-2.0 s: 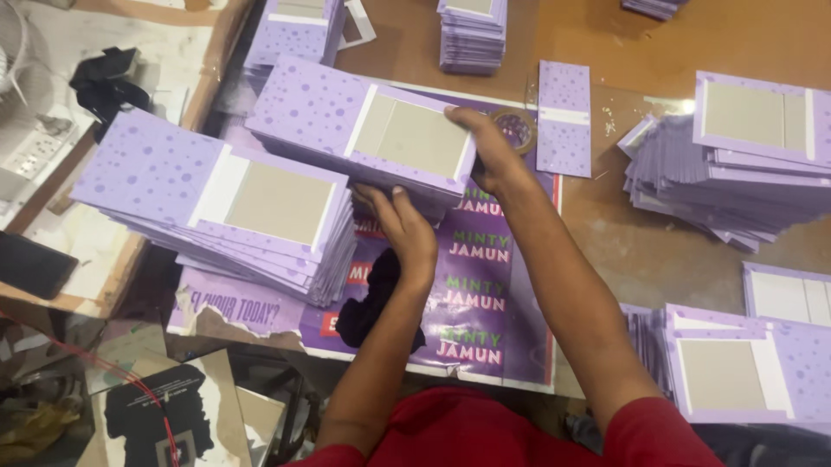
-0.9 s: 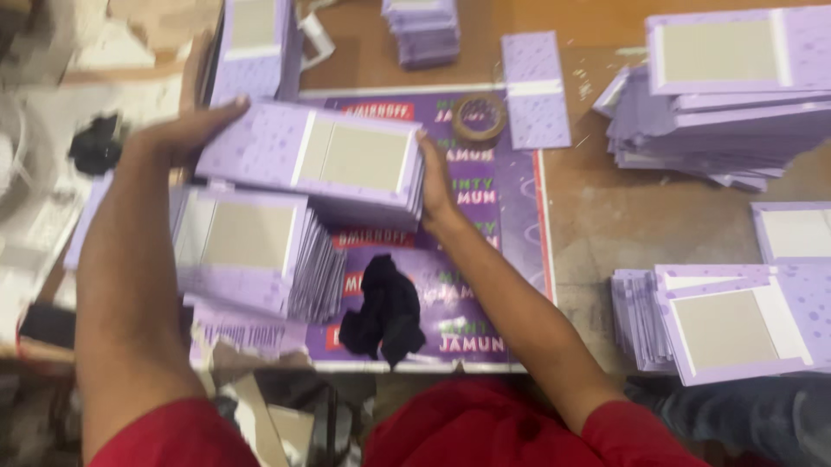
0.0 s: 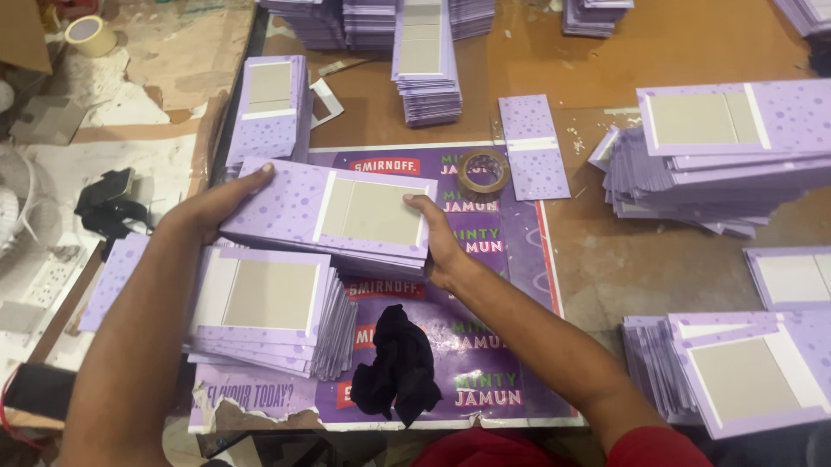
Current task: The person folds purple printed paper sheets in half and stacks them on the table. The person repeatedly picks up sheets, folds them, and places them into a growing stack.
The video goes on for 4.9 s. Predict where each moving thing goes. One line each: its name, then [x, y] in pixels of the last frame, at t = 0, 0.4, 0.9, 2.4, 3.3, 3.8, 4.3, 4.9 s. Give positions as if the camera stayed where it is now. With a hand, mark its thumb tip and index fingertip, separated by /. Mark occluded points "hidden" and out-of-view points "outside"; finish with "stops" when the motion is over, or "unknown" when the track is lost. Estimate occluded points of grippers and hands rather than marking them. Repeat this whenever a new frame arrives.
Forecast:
left hand: [270, 169]/[275, 192] [273, 179]/[270, 192] [280, 180]/[281, 195] [271, 188]/[184, 150] [336, 247]/[339, 265] [333, 251]/[342, 255] [337, 235]/[335, 239] [342, 232]/[338, 239]
right hand: [412, 197]/[387, 206] [409, 197]/[386, 202] [398, 206]/[380, 210] [379, 195]/[412, 162] [338, 208]/[343, 207] [334, 213]/[343, 214] [331, 211]/[337, 211] [331, 211]/[337, 210]

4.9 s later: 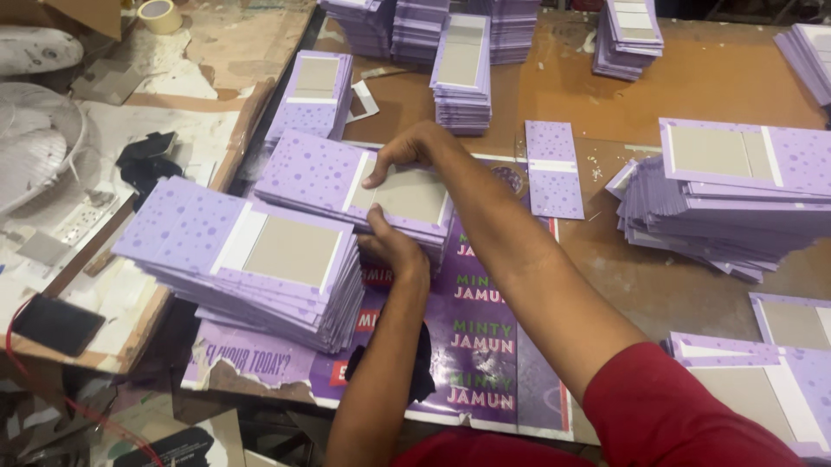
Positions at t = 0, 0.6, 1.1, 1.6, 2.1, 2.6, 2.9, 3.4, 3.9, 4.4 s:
stack of purple dotted sheets: [353, 187] [344, 206] stops
bundle of purple dotted sheets: [745, 171] [745, 171] [745, 171] [749, 185] [752, 196] [754, 205] [763, 196] stops
left hand: [375, 208]/[368, 218] [490, 347]/[461, 305] [503, 375]/[492, 343] [510, 370]/[500, 343] [584, 278]/[580, 275] [728, 131]/[677, 112] [770, 151]/[738, 141] [750, 181]/[705, 173] [743, 173]/[689, 178] [745, 172]/[698, 182]
right hand: [367, 188]/[370, 191] [451, 238]/[487, 187] [555, 426]/[561, 394] [538, 443]/[540, 416] [581, 395]/[595, 364] [723, 203]/[716, 236] [719, 201]/[706, 236] [705, 192]/[713, 217] [714, 196]/[709, 215] [722, 195]/[709, 225]

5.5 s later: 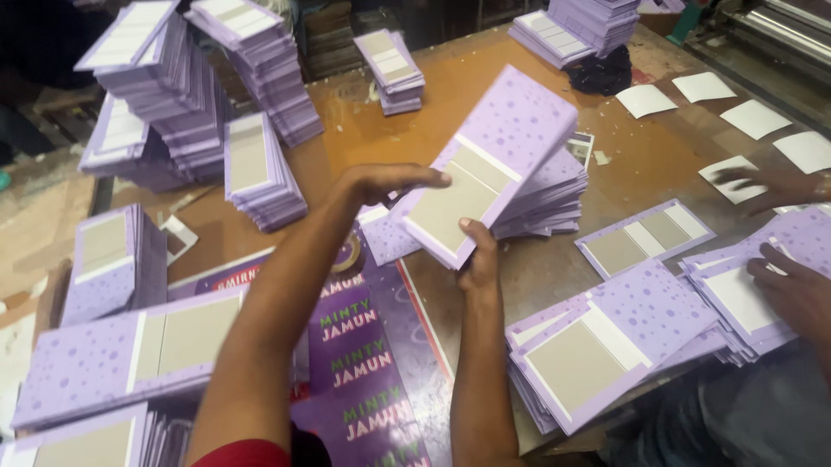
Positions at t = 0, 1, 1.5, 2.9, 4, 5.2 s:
bundle of purple dotted sheets: [487, 166] [405, 401] [394, 403] [390, 409] [386, 417] [360, 425]
left hand: [441, 175]/[442, 187] [392, 438]/[345, 359] [391, 457]/[373, 366] outside/[372, 378] outside/[381, 373] outside/[366, 434]
right hand: [465, 224]/[458, 206] [407, 446]/[395, 418] [467, 444]/[498, 409] [480, 357]/[458, 334] [471, 361]/[450, 340] outside/[422, 380]

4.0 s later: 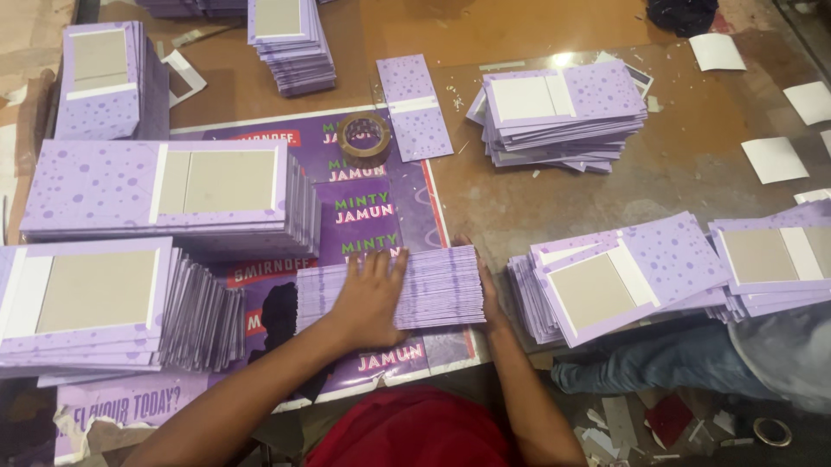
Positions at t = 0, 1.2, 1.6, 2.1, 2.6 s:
bundle of purple dotted sheets: [393, 291] [376, 287] [393, 300] [408, 302] [412, 307]
left hand: [406, 337]/[400, 248] [374, 354]/[374, 300] [392, 348]/[389, 319] [403, 342]/[404, 354] [408, 364]/[409, 284]
right hand: [480, 258]/[461, 238] [419, 364]/[446, 257] [425, 360]/[404, 262] [424, 349]/[410, 262] [432, 346]/[410, 264]

